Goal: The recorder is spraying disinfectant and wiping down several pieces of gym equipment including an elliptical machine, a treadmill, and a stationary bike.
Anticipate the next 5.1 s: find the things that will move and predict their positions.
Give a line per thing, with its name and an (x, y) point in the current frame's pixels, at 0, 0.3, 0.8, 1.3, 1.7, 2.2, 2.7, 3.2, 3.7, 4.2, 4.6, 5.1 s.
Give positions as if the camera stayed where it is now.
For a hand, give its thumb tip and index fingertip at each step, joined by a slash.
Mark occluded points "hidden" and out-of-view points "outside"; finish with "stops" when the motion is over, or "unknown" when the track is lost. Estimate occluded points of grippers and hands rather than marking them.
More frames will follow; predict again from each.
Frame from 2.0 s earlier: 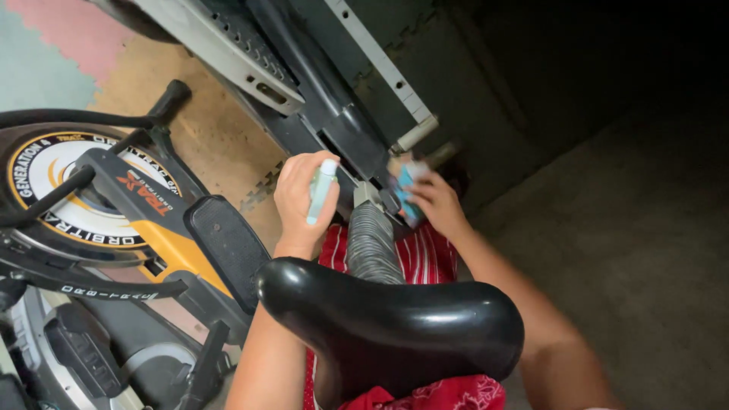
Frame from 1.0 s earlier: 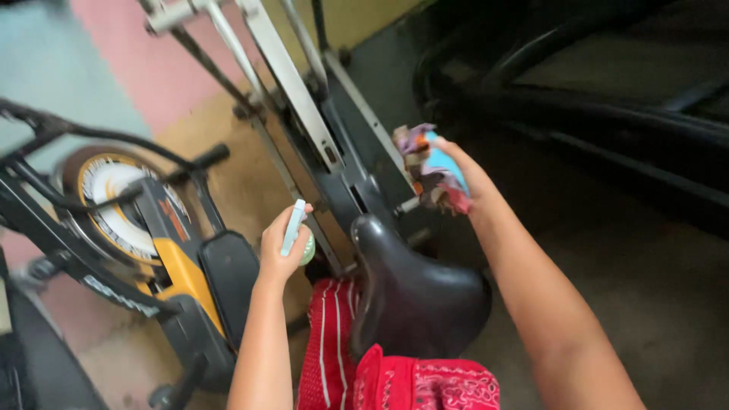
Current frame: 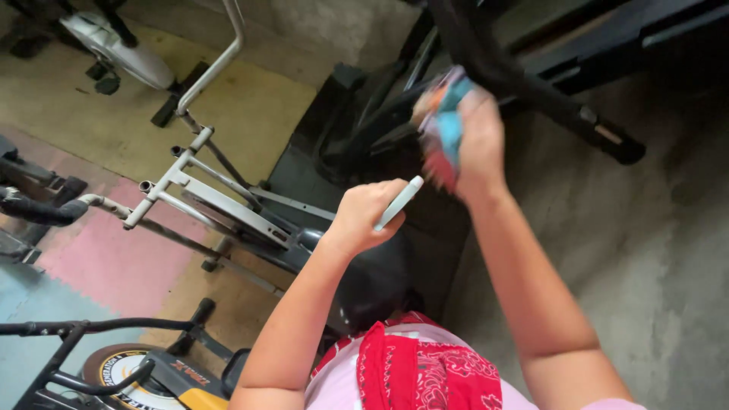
green spray bottle: (394, 210) (421, 168) (466, 119) (483, 132) (487, 129) (473, 106) (438, 60) (438, 64) (435, 70) (428, 79) (399, 119) (448, 40)
multicolored cleaning rag: (442, 125) (447, 21) (529, 95) (583, 137) (581, 122) (517, 33) outside outside outside (500, 60) (469, 34) outside
left hand: (400, 214)/(404, 196) (432, 150)/(443, 119) (487, 107)/(516, 52) (502, 115)/(537, 59) (504, 115)/(536, 58) (472, 89)/(484, 64) (468, 4)/(415, 4) (463, 8)/(418, 12) (461, 9)/(418, 14) (442, 20)/(418, 23) (413, 68)/(400, 64) (459, 8)/outside
right hand: (469, 97)/(444, 96) (456, 12)/outside (541, 114)/(553, 80) (606, 117)/(612, 122) (597, 113)/(594, 129) (555, 36)/(539, 16) (477, 8)/outside outside outside (495, 91)/(483, 48) (448, 78)/(456, 22) outside

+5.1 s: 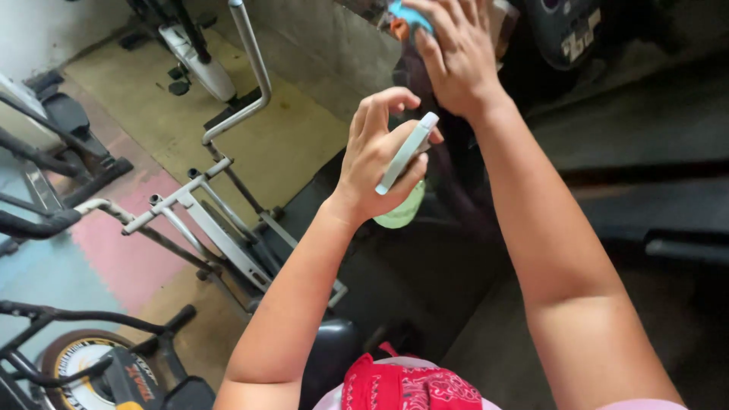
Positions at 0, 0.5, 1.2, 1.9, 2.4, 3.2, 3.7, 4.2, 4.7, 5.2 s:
green spray bottle: (402, 188) (432, 183) (421, 190) (433, 187) (437, 186) (422, 204) (416, 323) (473, 294) (468, 283) (456, 278)
multicolored cleaning rag: (419, 20) outside (517, 51) (579, 23) outside (494, 109) (489, 265) outside (674, 187) outside
left hand: (421, 160)/(431, 140) (465, 137)/(486, 112) (466, 139)/(470, 127) (471, 140)/(469, 146) (473, 143)/(476, 140) (460, 170)/(464, 157) (460, 316)/(469, 289) (505, 282)/(538, 234) (497, 267)/(535, 227) (490, 266)/(529, 227)
right hand: (420, 35)/(415, 0) outside (504, 69)/(534, 45) (573, 17)/(598, 20) outside (514, 107)/(499, 102) (529, 277)/(506, 243) outside (616, 193)/(625, 192) (674, 255)/(693, 231)

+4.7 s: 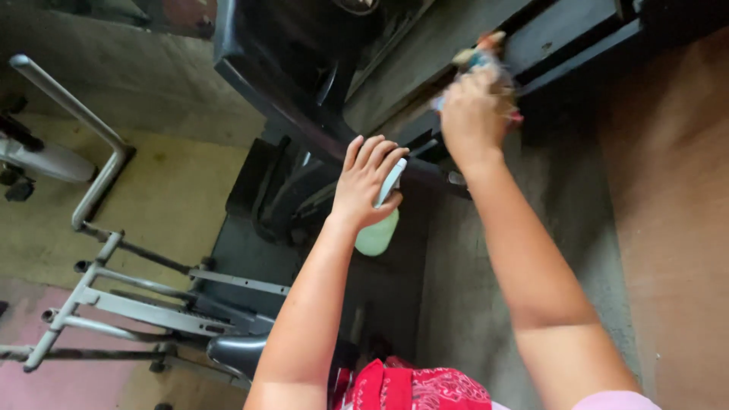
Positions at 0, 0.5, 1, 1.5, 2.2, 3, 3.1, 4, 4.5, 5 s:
multicolored cleaning rag: (484, 74) (544, 96) (563, 107) (455, 145) (445, 160) (480, 135) (461, 152) (482, 87) (476, 86) (544, 76)
right hand: (451, 97)/(458, 94) (503, 123)/(504, 99) (613, 76)/(624, 62) (462, 154)/(460, 145) (437, 166)/(440, 157) (464, 152)/(479, 126) (453, 167)/(460, 147) (435, 118)/(439, 113) (449, 118)/(463, 105) (507, 92)/(526, 69)

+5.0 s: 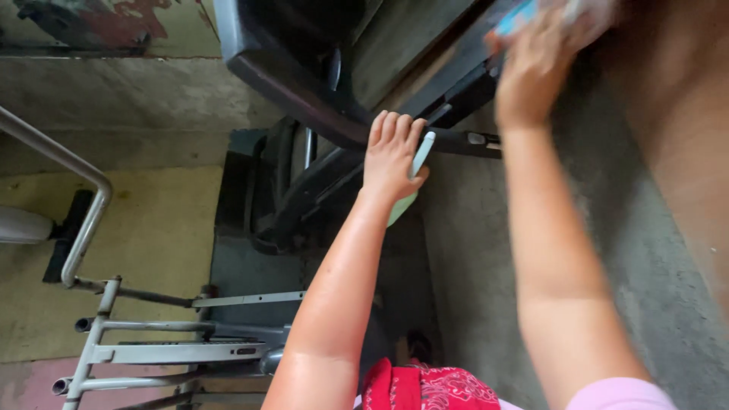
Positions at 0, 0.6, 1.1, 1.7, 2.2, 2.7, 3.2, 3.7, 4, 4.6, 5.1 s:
green spray bottle: (410, 189) (416, 197) (432, 193) (432, 192) (434, 194) (435, 193) (435, 193) (435, 191) (436, 193) (443, 186) (438, 190)
multicolored cleaning rag: (552, 17) (612, 44) (629, 9) outside (558, 42) (496, 99) (573, 40) (539, 119) (484, 165) (500, 154) (499, 152)
left hand: (425, 172)/(421, 119) (438, 163)/(427, 117) (451, 168)/(454, 122) stops
right hand: (517, 40)/(533, 14) (666, 31)/(658, 12) unknown

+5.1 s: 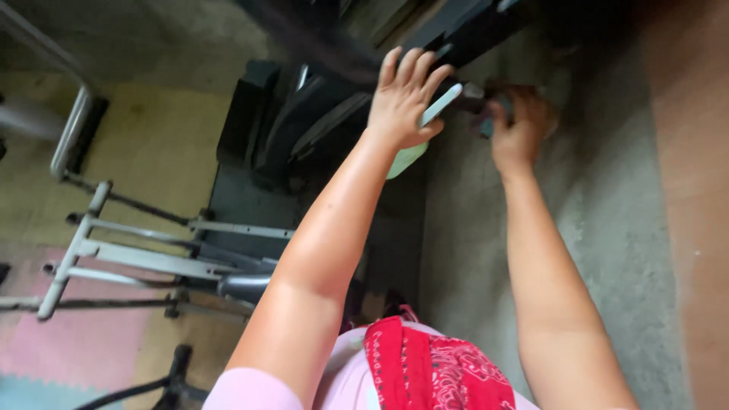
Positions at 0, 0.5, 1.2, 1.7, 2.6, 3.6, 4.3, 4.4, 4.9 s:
green spray bottle: (416, 143) (329, 219) (184, 287) (154, 371) outside outside outside outside outside
multicolored cleaning rag: (497, 114) (414, 198) (297, 261) (250, 273) (202, 323) outside outside outside outside
left hand: (437, 127)/(444, 67) (346, 208)/(345, 183) (193, 273)/(190, 251) (152, 357)/(140, 336) (214, 401)/(191, 392) outside outside outside outside
right hand: (486, 109)/(504, 96) (445, 173)/(419, 165) (292, 244)/(289, 239) (212, 311)/(206, 292) (168, 316)/(183, 316) outside outside outside outside

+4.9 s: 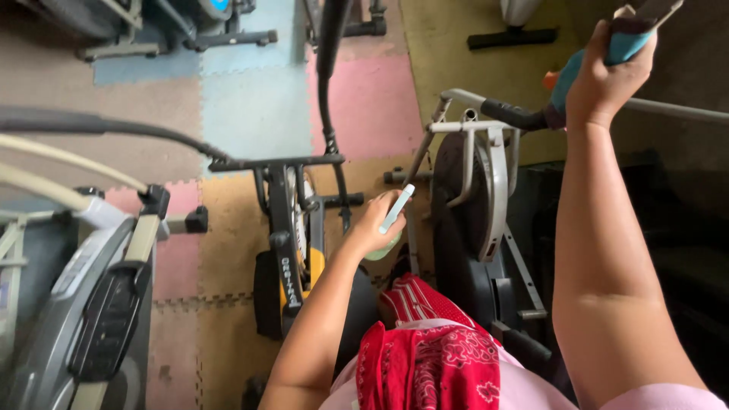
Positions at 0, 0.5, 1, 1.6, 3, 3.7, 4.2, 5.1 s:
green spray bottle: (388, 230) (461, 147) (469, 122) (476, 106) (497, 52) (504, 33) (513, 29) (513, 18)
multicolored cleaning rag: (592, 63) (643, 26) (637, 10) (641, 9) (585, 49) (536, 32) (524, 54) (538, 32)
metal elliptical handlebar with black foam grip: (544, 117) (588, 77) (589, 55) (588, 54) (612, 36) (608, 19) stops
left hand: (404, 215)/(405, 197) (477, 136)/(482, 121) (484, 113)/(490, 97) (495, 95)/(499, 81) (503, 56)/(518, 43) (521, 33)/(526, 21) (515, 33)/(527, 25) (515, 24)/(530, 22)
right hand: (607, 25)/(623, 15) outside outside outside (540, 19)/(546, 34) (561, 9)/(537, 23) (561, 43)/(536, 43) (556, 16)/(544, 26)

